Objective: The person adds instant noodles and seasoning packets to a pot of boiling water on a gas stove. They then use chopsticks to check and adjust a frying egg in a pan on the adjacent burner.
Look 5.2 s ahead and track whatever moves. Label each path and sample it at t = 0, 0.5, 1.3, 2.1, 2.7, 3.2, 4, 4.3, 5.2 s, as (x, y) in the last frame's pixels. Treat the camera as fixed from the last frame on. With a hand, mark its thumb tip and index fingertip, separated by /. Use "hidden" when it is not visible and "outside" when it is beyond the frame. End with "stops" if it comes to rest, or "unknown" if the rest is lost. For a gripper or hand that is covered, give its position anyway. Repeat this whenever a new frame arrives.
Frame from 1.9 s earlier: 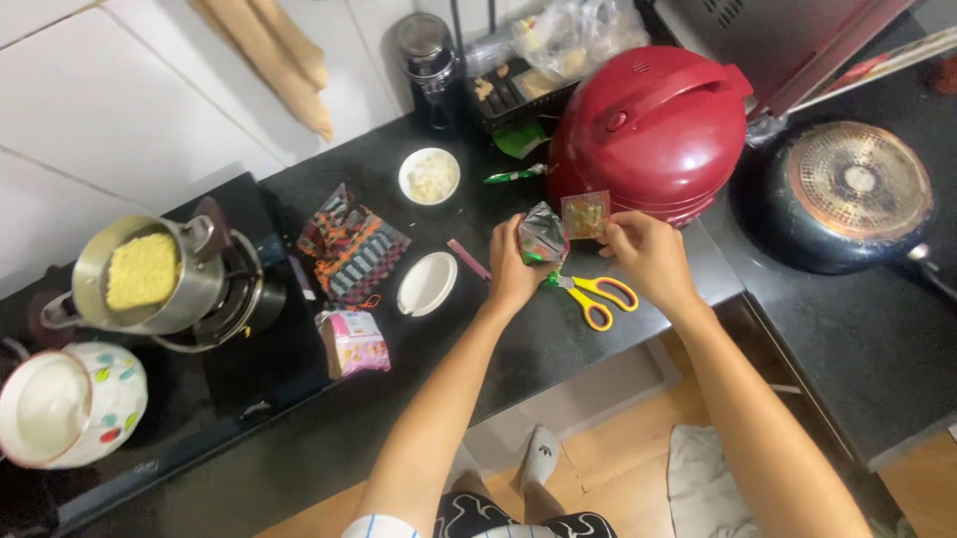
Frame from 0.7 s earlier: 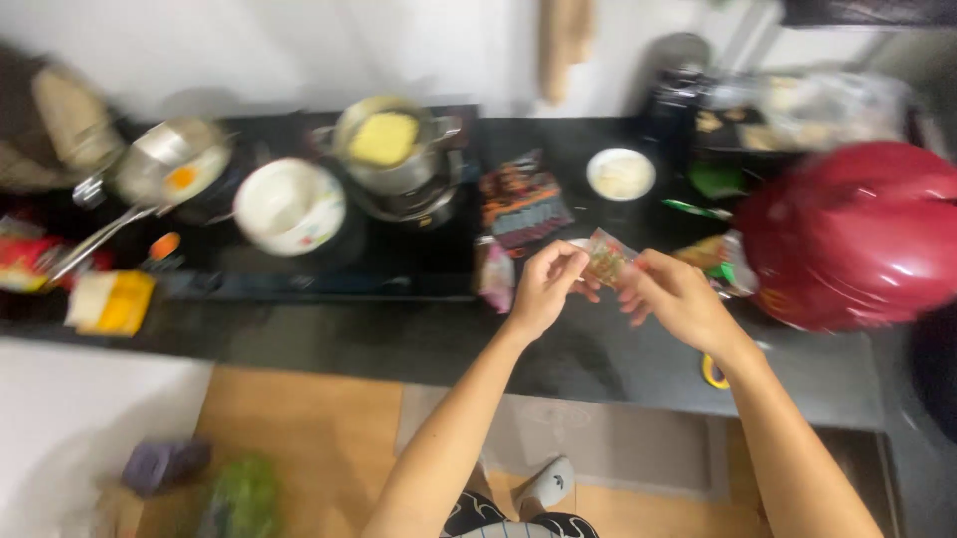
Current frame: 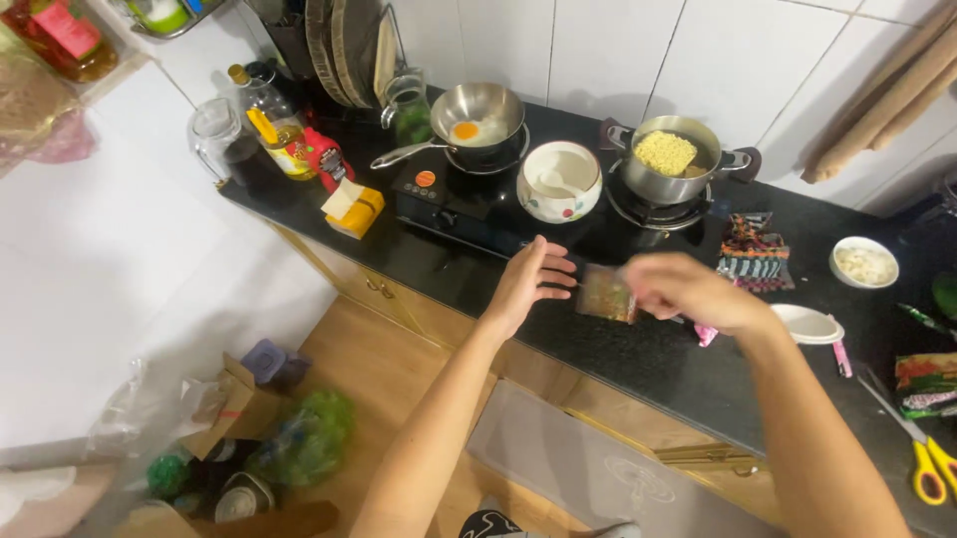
clear sachet of dried vegetables: (606, 293) (506, 274) (468, 263) (468, 263) (581, 241) (782, 286) outside outside outside
left hand: (538, 237)/(563, 253) (444, 238)/(446, 247) (450, 217)/(447, 229) (450, 216)/(447, 227) (523, 218)/(549, 241) (794, 268)/(794, 271) outside outside outside
right hand: (644, 282)/(643, 289) (517, 266)/(524, 273) (479, 256)/(482, 270) (477, 254)/(483, 271) (590, 254)/(589, 268) (821, 275)/(816, 293) outside outside outside

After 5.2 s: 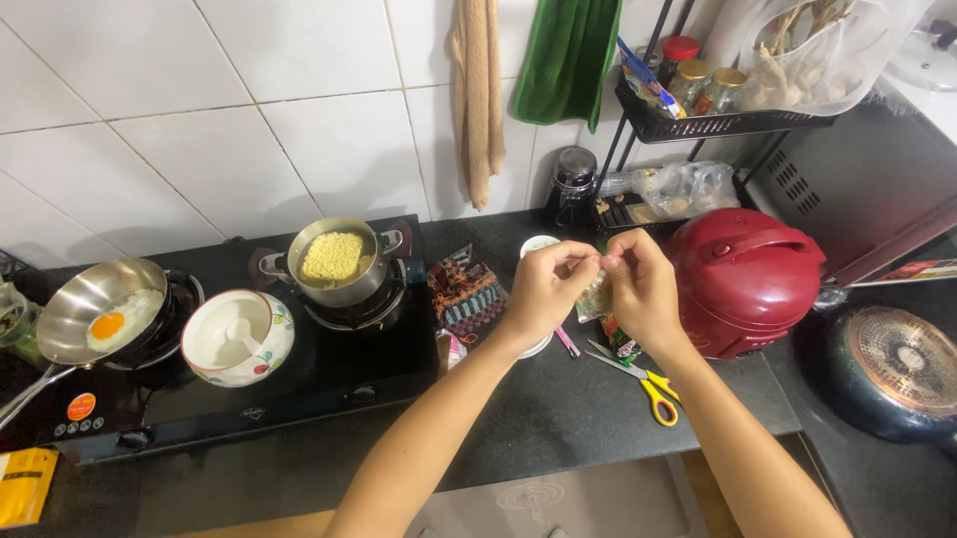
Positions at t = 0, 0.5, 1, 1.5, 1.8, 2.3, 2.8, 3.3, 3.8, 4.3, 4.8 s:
clear sachet of dried vegetables: (594, 294) (598, 292) (587, 293) (586, 296) (589, 303) (588, 332) (592, 365) (577, 348) (578, 365) (581, 374) (579, 382)
yellow-handled scissors: (649, 384) (649, 384) (649, 384) (649, 384) (649, 384) (649, 384) (661, 407) (649, 407) (616, 397) (622, 405) (624, 401)
left hand: (597, 263)/(599, 261) (594, 263)/(600, 257) (593, 266)/(595, 263) (592, 265)/(595, 262) (594, 267)/(595, 266) (583, 321)/(593, 323) (589, 362)/(593, 358) (576, 349)/(578, 342) (570, 364)/(575, 354) (578, 369)/(582, 368) (580, 380)/(589, 374)
right hand: (605, 255)/(612, 259) (614, 257)/(612, 260) (616, 268)/(609, 265) (616, 269)/(608, 262) (613, 275)/(613, 264) (636, 324)/(629, 327) (676, 431)/(683, 415) (644, 445)/(647, 435) (610, 429)/(624, 414) (625, 425)/(633, 423) (613, 427)/(636, 431)

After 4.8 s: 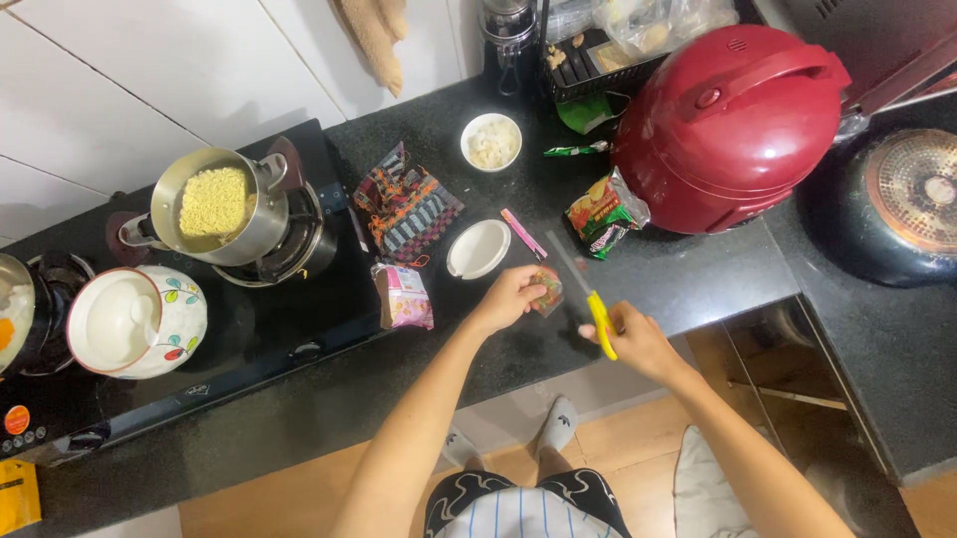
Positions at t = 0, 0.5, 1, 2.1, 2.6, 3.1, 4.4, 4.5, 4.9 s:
clear sachet of dried vegetables: (544, 290) (540, 286) (442, 260) (235, 230) (222, 155) (176, 181) (176, 176) stops
left hand: (544, 289)/(555, 279) (537, 291)/(545, 275) (450, 272)/(434, 235) (194, 246)/(217, 235) (103, 237)/(130, 232) (160, 184)/(161, 158) (154, 172)/(157, 159) (149, 169)/(154, 160) (159, 176)/(161, 166)
right hand: (583, 335)/(608, 332) (599, 317)/(631, 307) (472, 271)/(471, 262) (264, 239)/(266, 225) (225, 134)/(228, 125) (203, 161)/(181, 167) (192, 160)/(191, 162) (196, 157)/(189, 158) (188, 159)/(182, 157)

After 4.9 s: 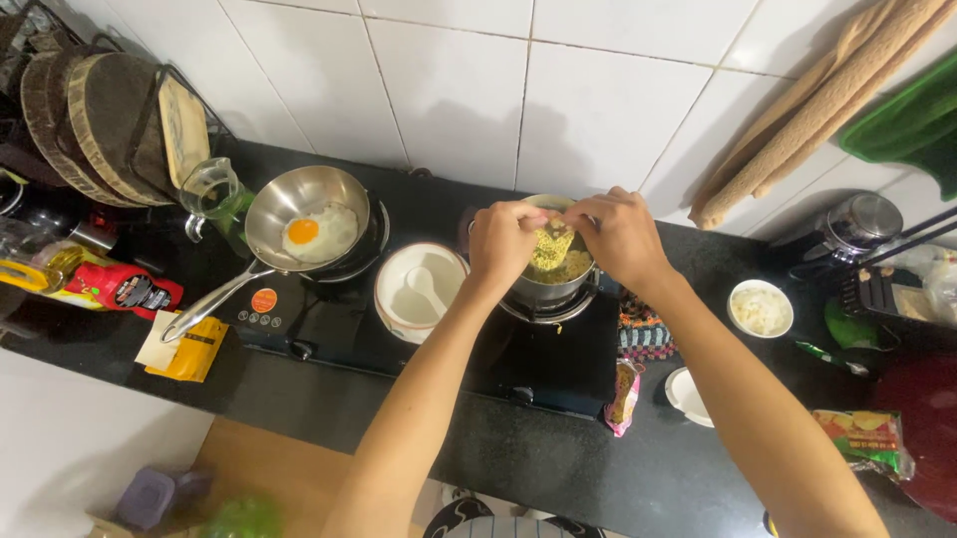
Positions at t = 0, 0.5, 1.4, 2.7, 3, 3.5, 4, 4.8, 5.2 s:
green foil noodle wrapper: (864, 442) (864, 442) (864, 442) (852, 456) (848, 442) (842, 438) (848, 451) (850, 420) (850, 420)
clear sachet of dried vegetables: (555, 226) (557, 222) (557, 219) (894, 458) (861, 431) hidden hidden hidden hidden
left hand: (538, 220)/(544, 213) (542, 217)/(546, 215) (544, 234)/(533, 209) (860, 492)/(858, 409) (869, 474)/(860, 405) (861, 468)/(855, 410) (872, 485)/(862, 423) (607, 393)/(598, 390) (606, 400)/(599, 388)
right hand: (575, 221)/(571, 217) (579, 215)/(572, 215) (592, 223)/(587, 218) (922, 471)/(915, 469) (882, 447)/(877, 454) (882, 442)/(875, 446) (872, 441)/(874, 430) (628, 382)/(625, 368) (655, 407)/(639, 391)

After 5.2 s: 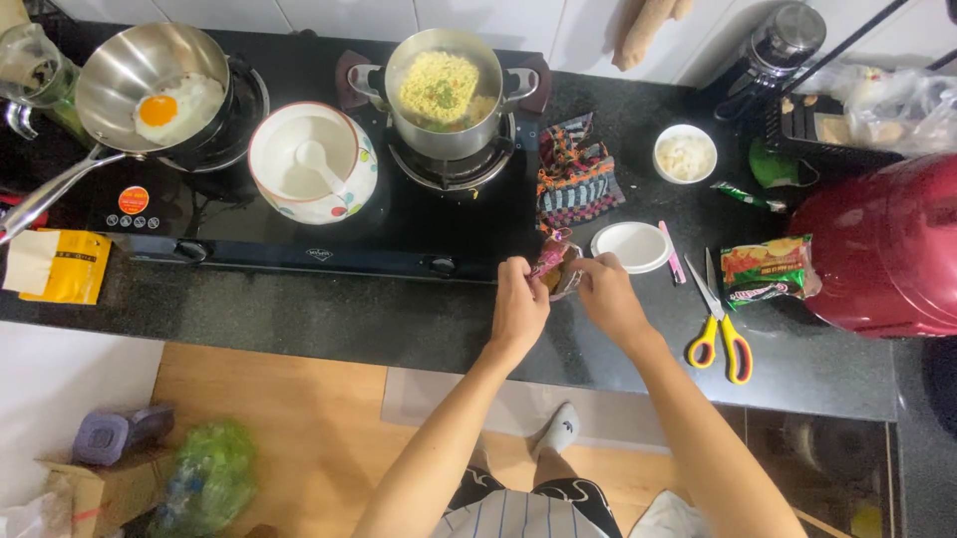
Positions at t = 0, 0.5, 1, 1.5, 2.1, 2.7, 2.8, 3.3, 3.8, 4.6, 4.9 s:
pink noodle wrapper: (556, 266) (553, 285) (543, 288) (541, 286) (550, 286) (549, 288) (547, 290) (555, 288) (572, 334) stops
small green seasoning sachet: hidden hidden hidden hidden hidden hidden hidden hidden (574, 235) (683, 227) (640, 250)
left hand: (536, 278)/(527, 267) (534, 278)/(526, 266) (528, 281)/(524, 269) (529, 276)/(524, 266) (526, 278)/(523, 266) (531, 279)/(527, 266) (530, 280)/(527, 267) (531, 279)/(526, 269) (551, 245)/(542, 232) (521, 227)/(547, 227) (508, 231)/(531, 239)
right hand: (586, 279)/(570, 265) (573, 298)/(564, 281) (555, 301)/(561, 284) (555, 282)/(554, 278) (574, 287)/(559, 278) (563, 288)/(556, 274) (563, 282)/(561, 273) (584, 275)/(566, 268) (592, 235)/(585, 227) (632, 250)/(630, 253) (645, 266)/(641, 262)

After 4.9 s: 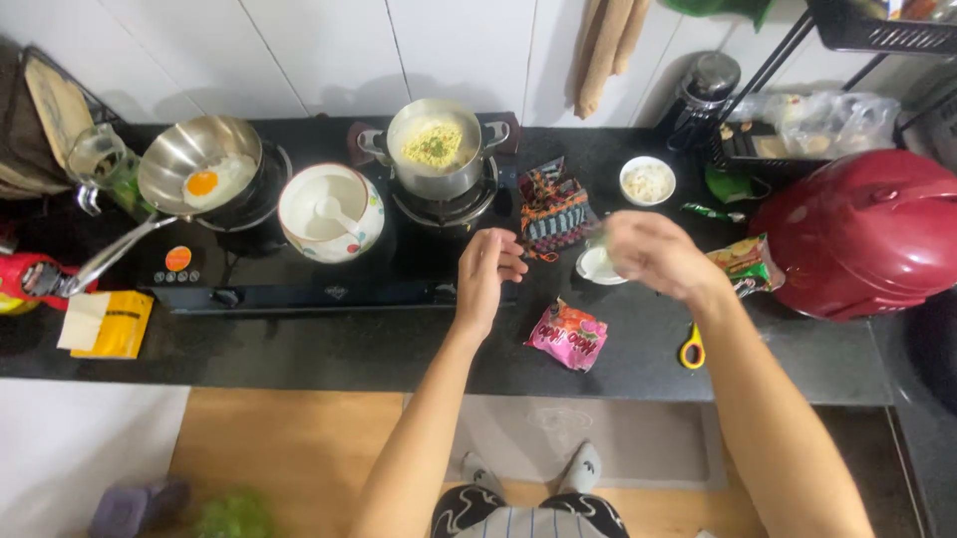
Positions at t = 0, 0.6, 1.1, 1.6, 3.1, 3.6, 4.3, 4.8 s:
yellow-handled scissors: (692, 344) (692, 344) (692, 344) (710, 356) (928, 479) outside outside outside
small green seasoning sachet: (601, 244) (610, 299) (668, 316) (703, 318) (859, 388) outside outside outside
left hand: (491, 236)/(512, 243) (611, 272)/(617, 257) (675, 299)/(675, 302) (704, 296)/(709, 301) (856, 383)/(858, 363) outside outside outside
right hand: (607, 255)/(604, 253) (630, 280)/(631, 282) (690, 359)/(717, 345) (707, 378)/(721, 376) (860, 486)/(873, 501) outside outside outside

